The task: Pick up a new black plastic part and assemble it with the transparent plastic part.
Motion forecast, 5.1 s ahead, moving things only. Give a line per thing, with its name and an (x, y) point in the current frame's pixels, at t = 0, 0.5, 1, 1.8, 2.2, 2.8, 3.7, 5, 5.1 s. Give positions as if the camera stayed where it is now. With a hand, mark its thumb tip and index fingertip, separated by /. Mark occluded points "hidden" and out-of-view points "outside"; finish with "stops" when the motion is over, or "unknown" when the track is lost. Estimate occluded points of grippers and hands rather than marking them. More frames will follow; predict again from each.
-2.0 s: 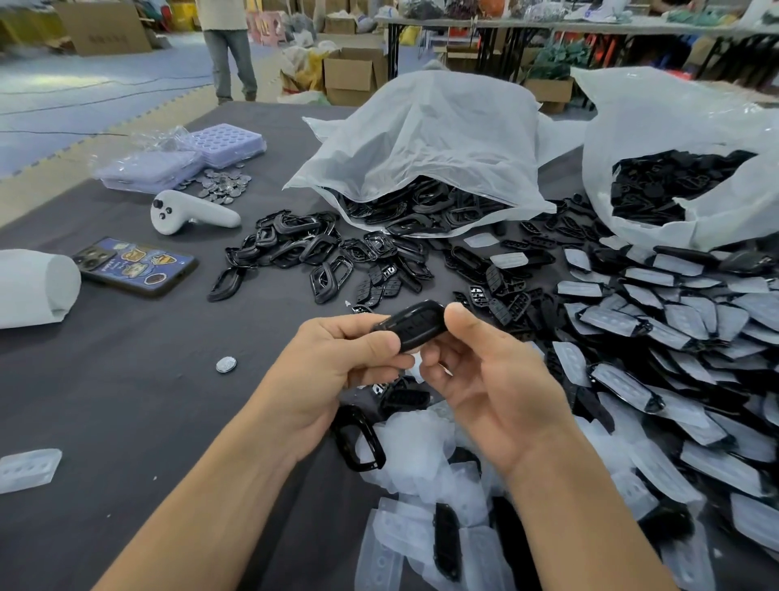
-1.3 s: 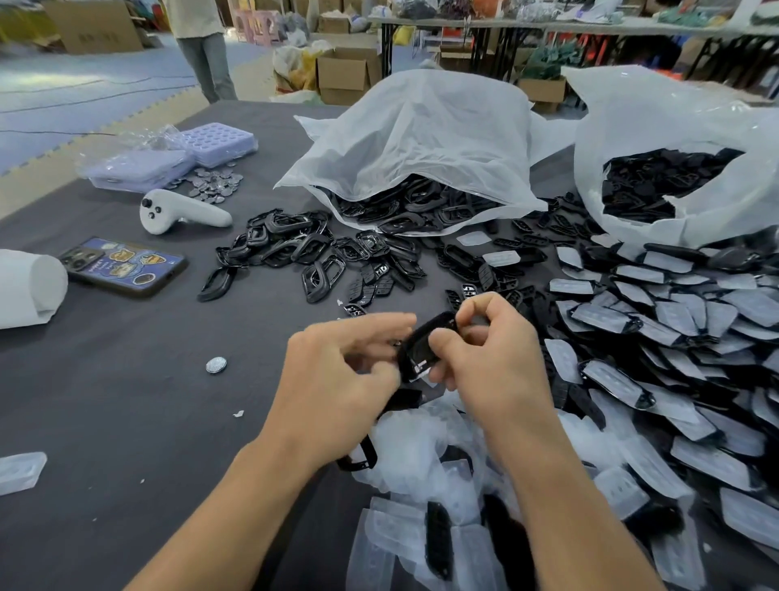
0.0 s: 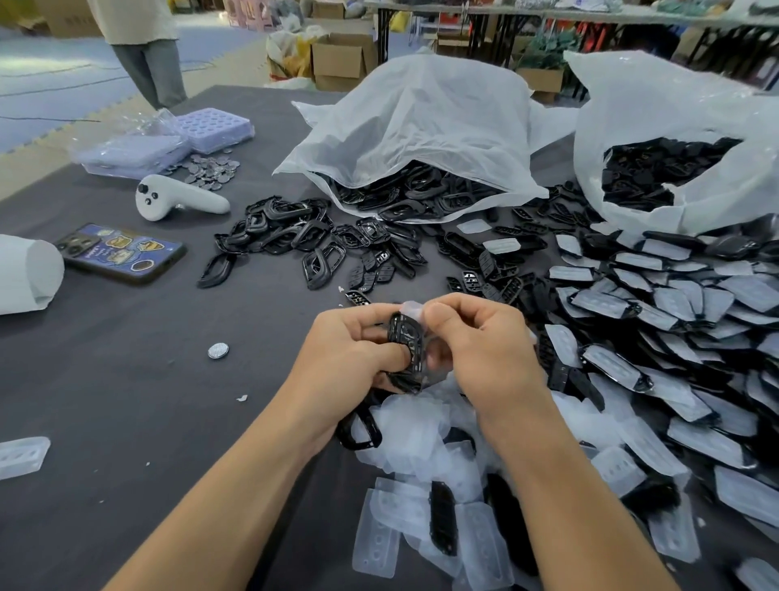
black key fob shell: (407, 350) (387, 332) (397, 330) (397, 316) (397, 315) (429, 339) (417, 348) (411, 326) (412, 327)
translucent plastic pad: (416, 317) (434, 295) (428, 302) (420, 341) (411, 340) (426, 334) (417, 349) (412, 327) (412, 328)
left hand: (405, 361)/(429, 319) (387, 341)/(402, 318) (403, 341)/(414, 318) (396, 314)/(413, 292) (404, 312)/(419, 298) (427, 359)/(449, 323) (413, 331)/(426, 320) (403, 320)/(409, 308) (397, 313)/(406, 305)
right hand: (426, 312)/(419, 334) (455, 297)/(446, 298) (429, 318)/(436, 297) (424, 335)/(426, 325) (420, 335)/(409, 315) (420, 317)/(438, 323) (414, 336)/(423, 331) (415, 335)/(411, 324) (417, 333)/(408, 319)

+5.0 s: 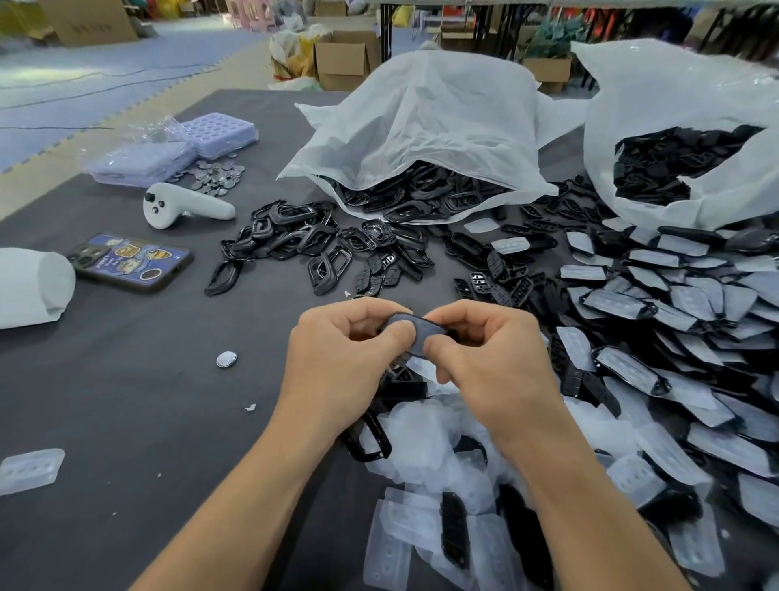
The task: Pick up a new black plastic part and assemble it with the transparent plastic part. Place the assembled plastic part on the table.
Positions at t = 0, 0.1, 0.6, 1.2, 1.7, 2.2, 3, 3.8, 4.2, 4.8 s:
black key fob shell: (416, 334) (418, 335) (419, 337) (422, 331) (588, 300) stops
translucent plastic pad: (417, 335) (418, 336) (419, 339) (419, 332) (587, 299) stops
black key fob shell: hidden hidden hidden hidden hidden (326, 269) (366, 330) (378, 314) (401, 335) (399, 331)
black button insert: hidden hidden hidden hidden (466, 291) (452, 284) (422, 327) (416, 327) (413, 338) (404, 331)
left hand: (408, 327)/(414, 315) (402, 320)/(411, 312) (408, 312)/(410, 321) (399, 330)/(409, 324) (364, 294)/(360, 280) (338, 275)/(329, 251) (376, 350)/(392, 316) (375, 315)/(391, 279) (399, 336)/(421, 307) (399, 340)/(398, 305)
right hand: (422, 342)/(417, 331) (423, 340)/(414, 327) (423, 329)/(422, 326) (428, 354)/(418, 309) (540, 315)/(577, 270) (471, 300)/(457, 301) (425, 338)/(401, 332) (411, 335)/(411, 349) (412, 352)/(400, 360) (415, 337)/(413, 343)

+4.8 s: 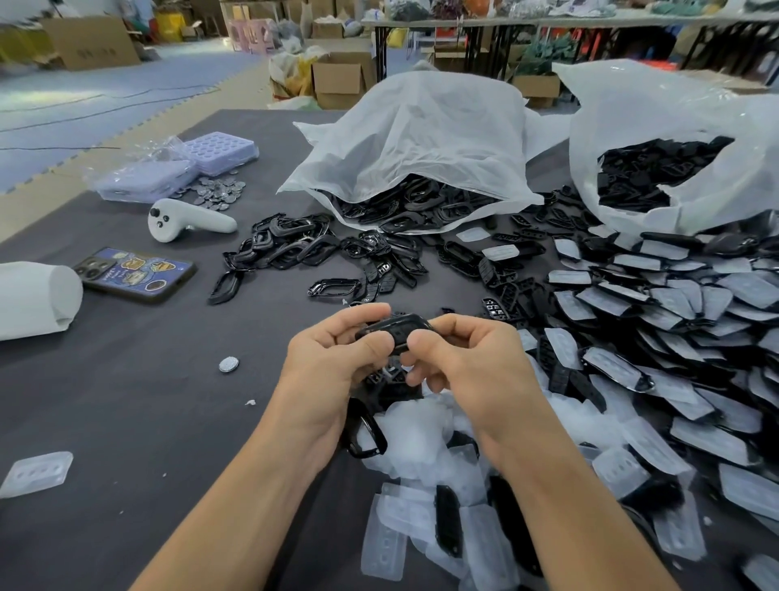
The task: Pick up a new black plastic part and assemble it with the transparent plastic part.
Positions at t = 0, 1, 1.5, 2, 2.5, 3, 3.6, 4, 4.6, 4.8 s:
black key fob shell: (394, 333) (412, 341) (409, 365) (378, 345) (403, 352) (388, 340) (386, 342) (391, 345) (404, 355) (407, 354)
black button insert: (399, 333) (415, 340) (413, 365) (379, 345) (405, 347) (389, 338) (387, 340) (392, 343) hidden hidden
translucent plastic pad: hidden hidden hidden (423, 348) (425, 335) (439, 317) (441, 322) (425, 330) (402, 349) (404, 349)
left hand: (395, 341)/(393, 308) (404, 344)/(413, 330) (412, 372)/(422, 349) (377, 349)/(380, 322) (405, 357)/(422, 335) (395, 345)/(398, 325) (388, 343)/(393, 302) (392, 342)/(398, 306) (408, 341)/(410, 311) (412, 343)/(412, 310)
right hand: (410, 339)/(408, 344) (420, 310)/(443, 324) (429, 334)/(433, 330) (440, 341)/(434, 359) (425, 321)/(421, 328) (428, 333)/(439, 294) (425, 332)/(450, 335) (412, 334)/(416, 336) (395, 335)/(410, 348) (393, 341)/(405, 339)

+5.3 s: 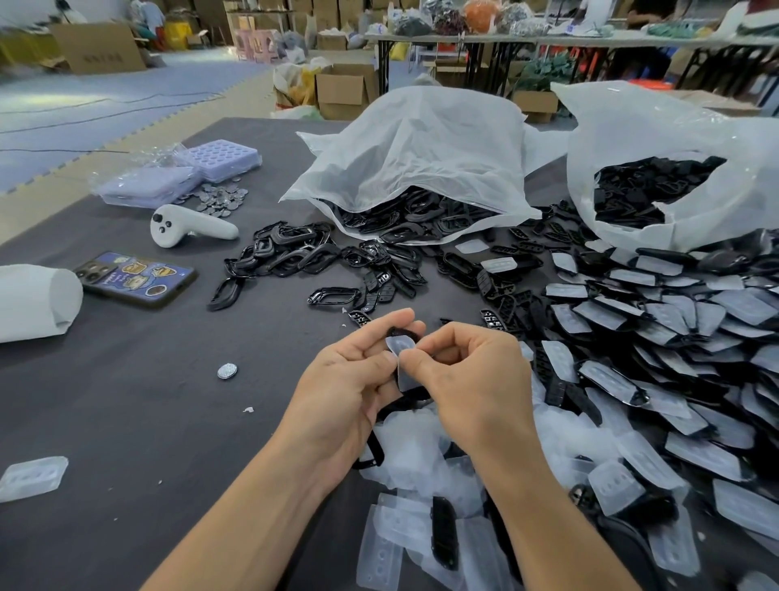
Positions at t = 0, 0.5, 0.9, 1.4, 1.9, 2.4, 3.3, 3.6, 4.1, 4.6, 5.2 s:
left hand: (393, 362)/(417, 322) (400, 351)/(414, 315) (401, 367)/(416, 327) (390, 348)/(404, 342) (399, 375)/(410, 341) (388, 359)/(399, 349) (387, 365)/(411, 349) (386, 359)/(404, 347) (392, 369)/(413, 364) (388, 370)/(410, 352) (388, 346)/(399, 343)
right hand: (400, 350)/(413, 359) (399, 340)/(425, 358) (401, 350)/(419, 359) (412, 359)/(408, 356) (425, 344)/(410, 339) (421, 350)/(412, 334) (430, 358)/(413, 343) (428, 351)/(408, 342) (417, 353)/(412, 347) (422, 355)/(411, 347) (410, 361)/(399, 341)

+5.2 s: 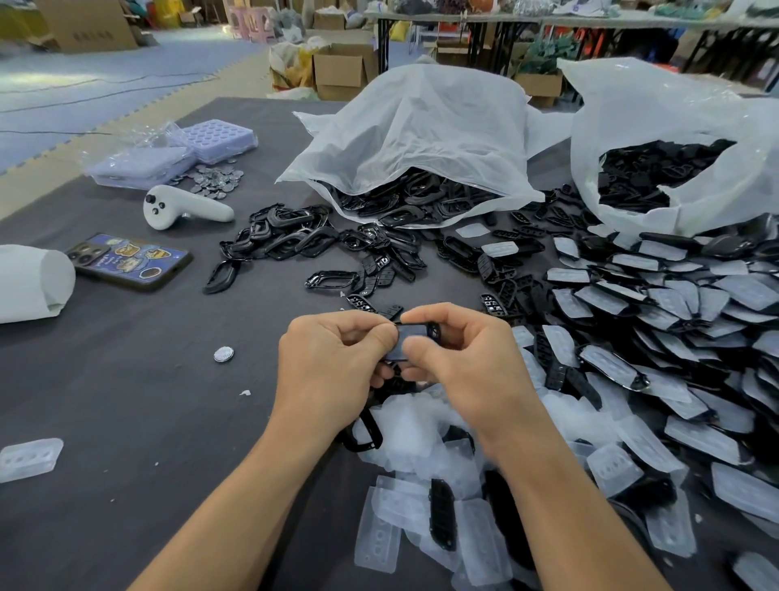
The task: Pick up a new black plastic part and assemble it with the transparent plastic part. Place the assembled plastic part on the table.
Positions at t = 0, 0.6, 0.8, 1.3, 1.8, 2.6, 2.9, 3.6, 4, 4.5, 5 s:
black key fob shell: (409, 341) (410, 337) (410, 342) (607, 302) (653, 322) stops
translucent plastic pad: (407, 341) (408, 339) (407, 342) (607, 301) (653, 319) stops
black key fob shell: hidden hidden hidden hidden hidden hidden hidden (327, 245) (353, 234) (424, 314) (430, 332)
black button insert: hidden hidden hidden hidden (491, 303) (429, 278) (427, 289) (424, 289) (433, 269) (437, 312) (435, 335)
left hand: (387, 329)/(398, 326) (384, 341)/(393, 328) (383, 345)/(397, 329) (399, 339)/(407, 313) (406, 306)/(381, 260) (380, 276)/(387, 260) (388, 280)/(387, 241) (318, 258)/(324, 226) (354, 268)/(347, 225) (417, 350)/(414, 293) (416, 340)/(421, 304)
right hand: (409, 344)/(398, 323) (423, 353)/(410, 310) (411, 363)/(396, 317) (604, 324)/(605, 276) (508, 317)/(481, 301) (459, 271)/(431, 273) (438, 292)/(433, 285) (433, 286)/(429, 280) (450, 268)/(445, 269) (445, 308)/(440, 309) (442, 331)/(419, 319)

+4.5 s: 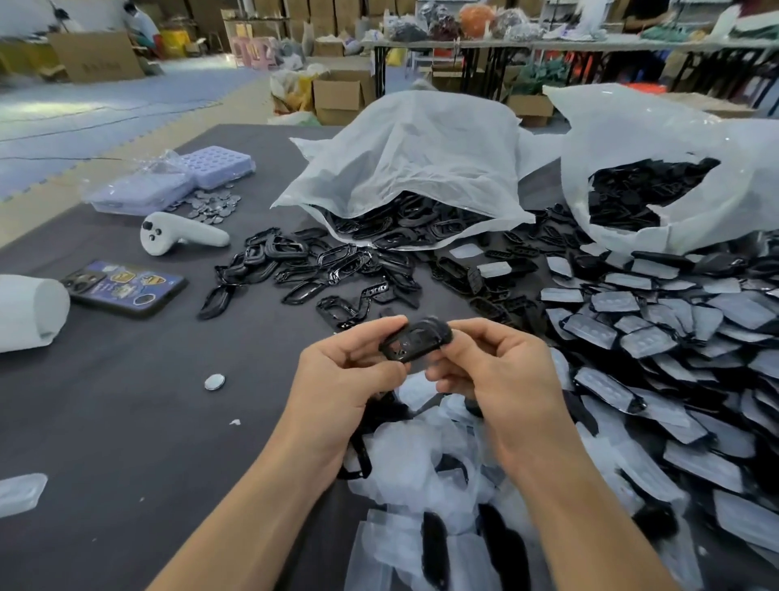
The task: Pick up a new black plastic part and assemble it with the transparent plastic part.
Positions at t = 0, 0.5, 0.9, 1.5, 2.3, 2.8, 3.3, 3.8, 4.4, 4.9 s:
black key fob shell: (415, 340) (422, 358) (413, 348) (414, 341) (410, 347) (406, 344) (396, 349) (387, 337) (349, 354) (360, 359)
black button insert: (428, 338) (427, 360) (418, 354) (426, 348) (413, 349) (408, 346) (398, 350) (388, 340) (352, 355) (362, 361)
left hand: (410, 376)/(406, 318) (408, 366)/(412, 330) (398, 355)/(403, 327) (398, 352)/(399, 318) (387, 350)/(396, 323) (388, 338)/(388, 307) (396, 364)/(387, 309) (379, 348)/(373, 309) (356, 346)/(367, 334) (372, 350)/(369, 335)
right hand: (437, 333)/(431, 335) (435, 356)/(409, 345) (408, 382)/(396, 347) (438, 356)/(429, 355) (448, 347)/(424, 322) (430, 362)/(410, 324) (419, 363)/(418, 351) (409, 355)/(398, 352) (433, 374)/(397, 328) (400, 367)/(417, 381)

